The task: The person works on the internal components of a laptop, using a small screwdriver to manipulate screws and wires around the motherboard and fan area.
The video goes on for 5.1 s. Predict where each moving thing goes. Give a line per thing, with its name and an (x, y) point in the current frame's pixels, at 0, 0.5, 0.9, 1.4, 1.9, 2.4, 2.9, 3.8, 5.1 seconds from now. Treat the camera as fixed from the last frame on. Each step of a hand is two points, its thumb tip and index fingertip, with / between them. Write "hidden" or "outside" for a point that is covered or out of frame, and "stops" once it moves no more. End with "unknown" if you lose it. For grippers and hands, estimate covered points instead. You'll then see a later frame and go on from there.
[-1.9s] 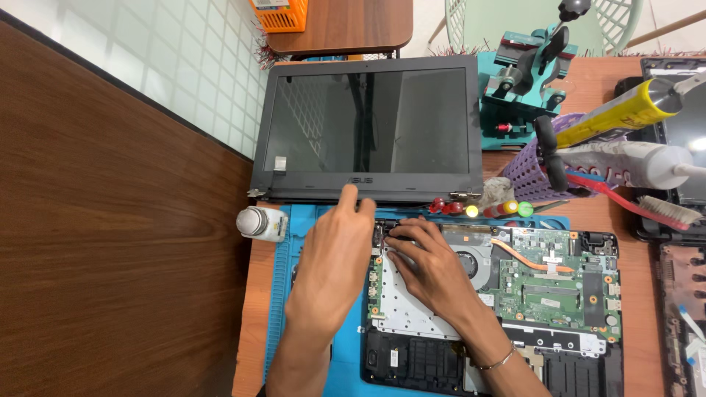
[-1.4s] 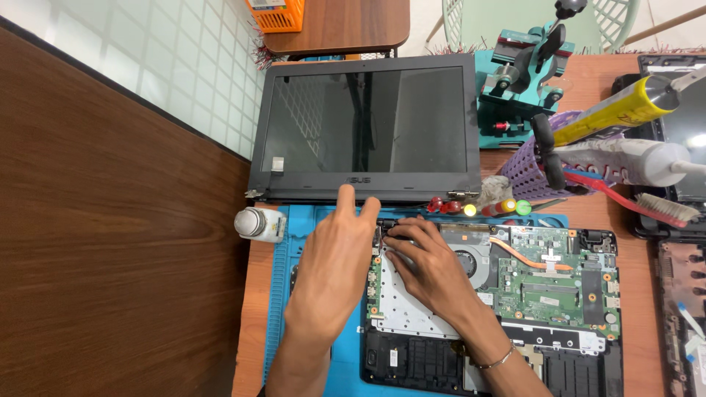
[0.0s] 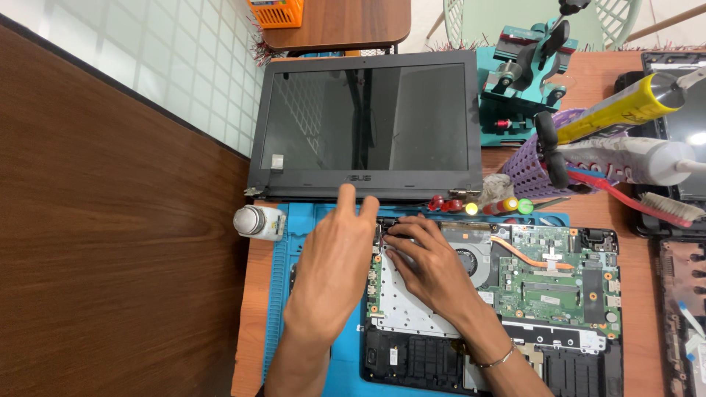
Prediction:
left hand: (360, 229)/(360, 214) (358, 233)/(362, 210) (357, 235)/(361, 216) (353, 226)/(352, 218) (354, 227)/(352, 216) (352, 225)/(351, 217) (349, 228)/(348, 222) (372, 223)/(353, 220) (357, 225)/(355, 213)

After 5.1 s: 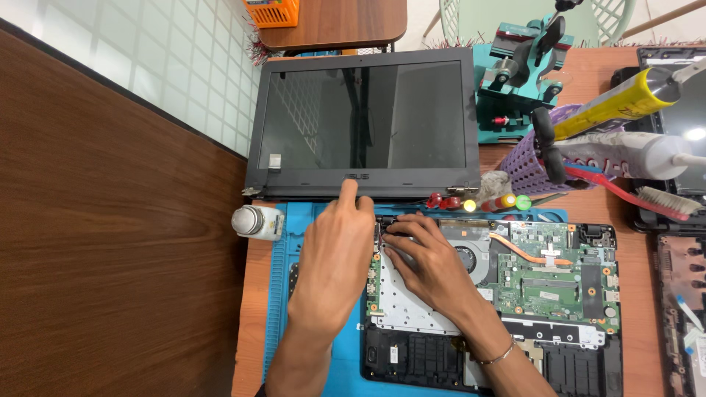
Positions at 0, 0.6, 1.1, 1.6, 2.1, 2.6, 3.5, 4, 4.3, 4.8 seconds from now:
left hand: (356, 225)/(354, 213) (362, 227)/(365, 210) (360, 233)/(360, 213) (358, 232)/(362, 211) (363, 227)/(367, 207) (356, 224)/(358, 211) (367, 213)/(351, 218) (352, 226)/(355, 213) (365, 212)/(354, 214) (355, 217)/(359, 209)

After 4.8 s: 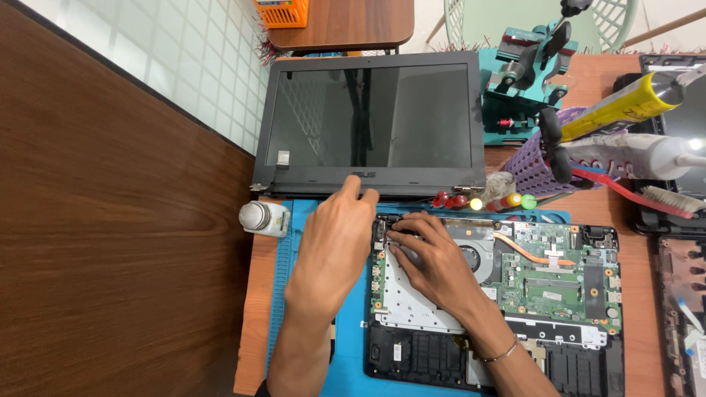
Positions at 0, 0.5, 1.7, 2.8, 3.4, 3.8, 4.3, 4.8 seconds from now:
small lime-green screwdriver: hidden (308, 220) (308, 216) (364, 231) (385, 231) (447, 251) (536, 267) (699, 270)
left hand: (360, 214)/(363, 206) (311, 216)/(300, 216) (305, 201)/(290, 213) (364, 213)/(347, 223) (384, 228)/(368, 230) (459, 257)/(440, 254) (575, 278)/(555, 267) (699, 284)/(686, 255)
right hand: (393, 252)/(389, 236) (390, 253)/(383, 225) (388, 254)/(385, 233) (396, 247)/(397, 239) (423, 244)/(423, 235) (476, 258)/(476, 249) (554, 277)/(554, 265) (639, 285)/(654, 245)

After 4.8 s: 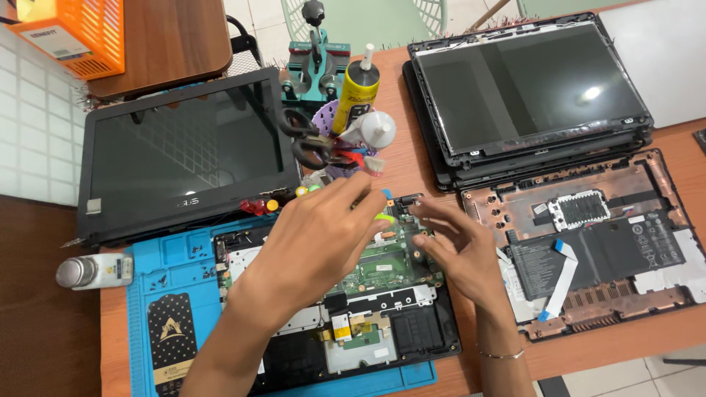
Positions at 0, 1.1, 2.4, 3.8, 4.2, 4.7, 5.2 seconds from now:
small lime-green screwdriver: (384, 217) (390, 216) (423, 224) hidden hidden hidden hidden
left hand: (387, 229)/(373, 208) (391, 222)/(377, 210) (410, 225)/(407, 219) (415, 244)/(434, 227) (424, 240)/(432, 225) (406, 233)/(409, 222) (406, 233)/(404, 224)
right hand: (415, 240)/(422, 203) (425, 226)/(428, 196) (426, 235)/(430, 222) (433, 241)/(431, 220) (434, 238)/(434, 217) (429, 236)/(429, 223) (429, 236)/(429, 223)

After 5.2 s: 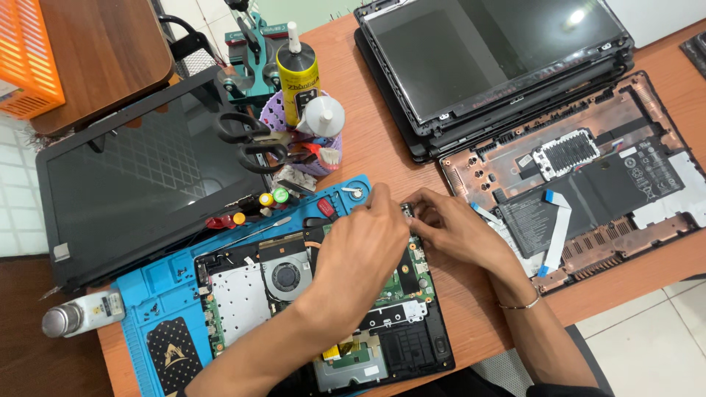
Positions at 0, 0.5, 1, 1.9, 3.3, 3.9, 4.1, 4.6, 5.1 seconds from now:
left hand: (380, 228)/(376, 219) (384, 234)/(389, 220) (381, 236)/(390, 221) (391, 229)/(388, 219) (388, 238)/(398, 220) (389, 229)/(386, 223) (390, 237)/(394, 224) (384, 228)/(384, 220) (392, 235)/(396, 222)

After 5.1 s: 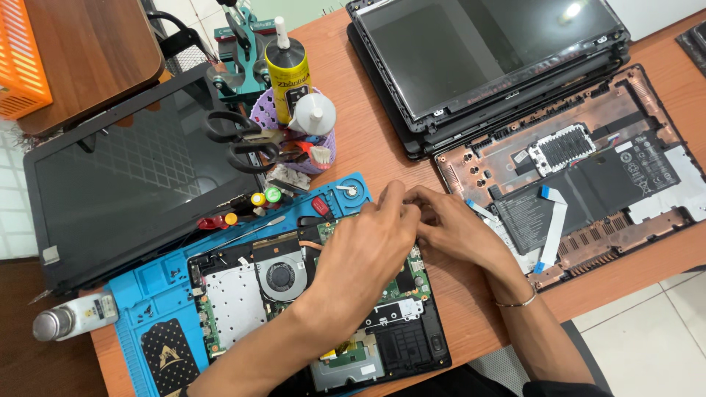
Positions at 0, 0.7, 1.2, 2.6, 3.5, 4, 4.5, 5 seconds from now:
left hand: (388, 235)/(392, 222) (386, 231)/(387, 218) (379, 233)/(384, 218) (371, 230)/(374, 219) (347, 239)/(350, 228) (330, 253)/(315, 250) (341, 241)/(343, 234) (361, 237)/(369, 221)

